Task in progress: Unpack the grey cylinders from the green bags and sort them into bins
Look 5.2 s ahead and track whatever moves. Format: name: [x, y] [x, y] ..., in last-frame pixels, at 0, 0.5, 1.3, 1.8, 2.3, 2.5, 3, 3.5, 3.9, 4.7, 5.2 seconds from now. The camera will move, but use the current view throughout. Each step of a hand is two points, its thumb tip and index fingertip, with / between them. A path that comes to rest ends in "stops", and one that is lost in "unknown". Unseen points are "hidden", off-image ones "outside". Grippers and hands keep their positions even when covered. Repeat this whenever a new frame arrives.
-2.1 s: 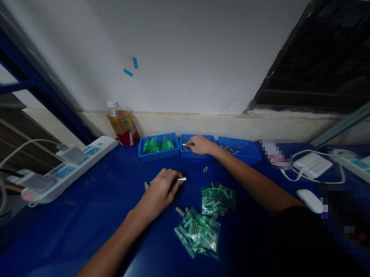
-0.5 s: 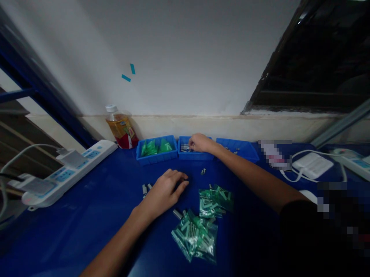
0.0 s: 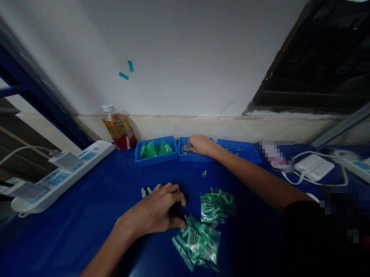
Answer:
grey cylinder: [179, 207] [180, 196] [200, 195] [206, 148] hidden hidden hidden hidden hidden hidden hidden
bunch of grey cylinders: [146, 192] [146, 192] [146, 192] [146, 192] [146, 192] [146, 192] [146, 192] [146, 192] [186, 203] [184, 201] [184, 201]
left hand: [183, 223]/[186, 207] [178, 196]/[181, 197] [200, 198]/[200, 201] [205, 206]/[205, 197] [179, 209]/[183, 198] [172, 199]/[177, 197] [178, 187]/[174, 175] [188, 166]/[191, 168] [188, 185]/[184, 182] [199, 181]/[196, 177] [194, 182]/[192, 178]
right hand: [191, 149]/[191, 148] [211, 197]/[211, 198] [205, 202]/[203, 194] [209, 151]/[208, 149] [213, 158]/[213, 156] [217, 181]/[215, 180] [209, 182]/[202, 179] [209, 187]/[204, 185] [209, 186]/[205, 185] [217, 161]/[215, 161] [190, 151]/[189, 150]

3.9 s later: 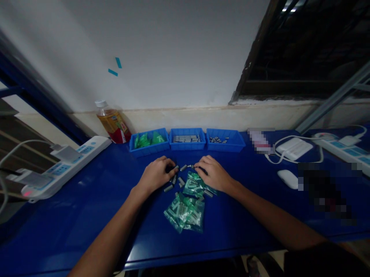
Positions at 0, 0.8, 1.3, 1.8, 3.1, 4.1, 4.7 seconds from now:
grey cylinder: [183, 168] [183, 168] [183, 168] [183, 160] [178, 136] hidden hidden
left hand: [177, 169]/[175, 167] [187, 164]/[185, 162] [183, 166]/[183, 163] [182, 161]/[181, 162] [179, 136]/[180, 138] [181, 165]/[187, 165] [172, 133]/[168, 129]
right hand: [196, 169]/[193, 169] [201, 145]/[200, 146] [181, 141]/[180, 140] [179, 140]/[176, 144] [183, 136]/[182, 136] [188, 141]/[184, 144] [176, 137]/[173, 135]

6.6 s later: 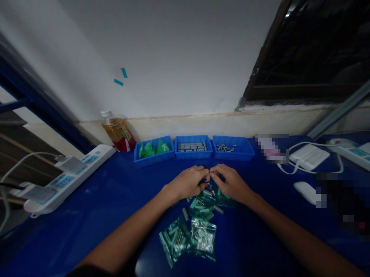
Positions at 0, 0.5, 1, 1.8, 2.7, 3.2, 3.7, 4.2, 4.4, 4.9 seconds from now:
small metal pin: [208, 176] [208, 174] [226, 152] hidden hidden hidden hidden hidden hidden hidden
small metal pin: hidden hidden hidden [210, 171] [212, 170] [229, 150] hidden hidden hidden hidden
left hand: [205, 185]/[207, 182] [207, 176]/[207, 177] [205, 178]/[211, 169] [211, 170]/[202, 158] [210, 173]/[211, 173] [193, 186]/[194, 182] [180, 179]/[185, 177] [192, 171]/[195, 171] [207, 165]/[204, 166] [207, 172]/[208, 173]
right hand: [212, 174]/[210, 178] [212, 176]/[208, 173] [227, 155]/[227, 156] [212, 176]/[208, 171] [216, 172]/[213, 171] [229, 155]/[229, 154] [226, 158]/[226, 154] [211, 173]/[209, 167] [205, 181]/[207, 174] [211, 176]/[208, 173]

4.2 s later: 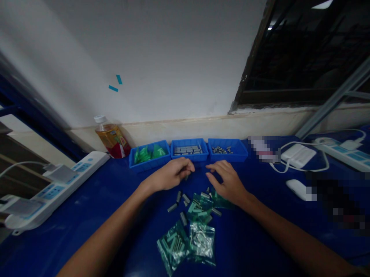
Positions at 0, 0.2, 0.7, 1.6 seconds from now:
grey cylinder: hidden [203, 175] [204, 173] [195, 146]
left hand: [189, 173]/[192, 174] [204, 167]/[201, 168] [204, 174]/[205, 175] [186, 195]/[187, 194]
right hand: [208, 175]/[206, 169] [202, 183]/[204, 176] [208, 178]/[205, 175] [196, 146]/[194, 144]

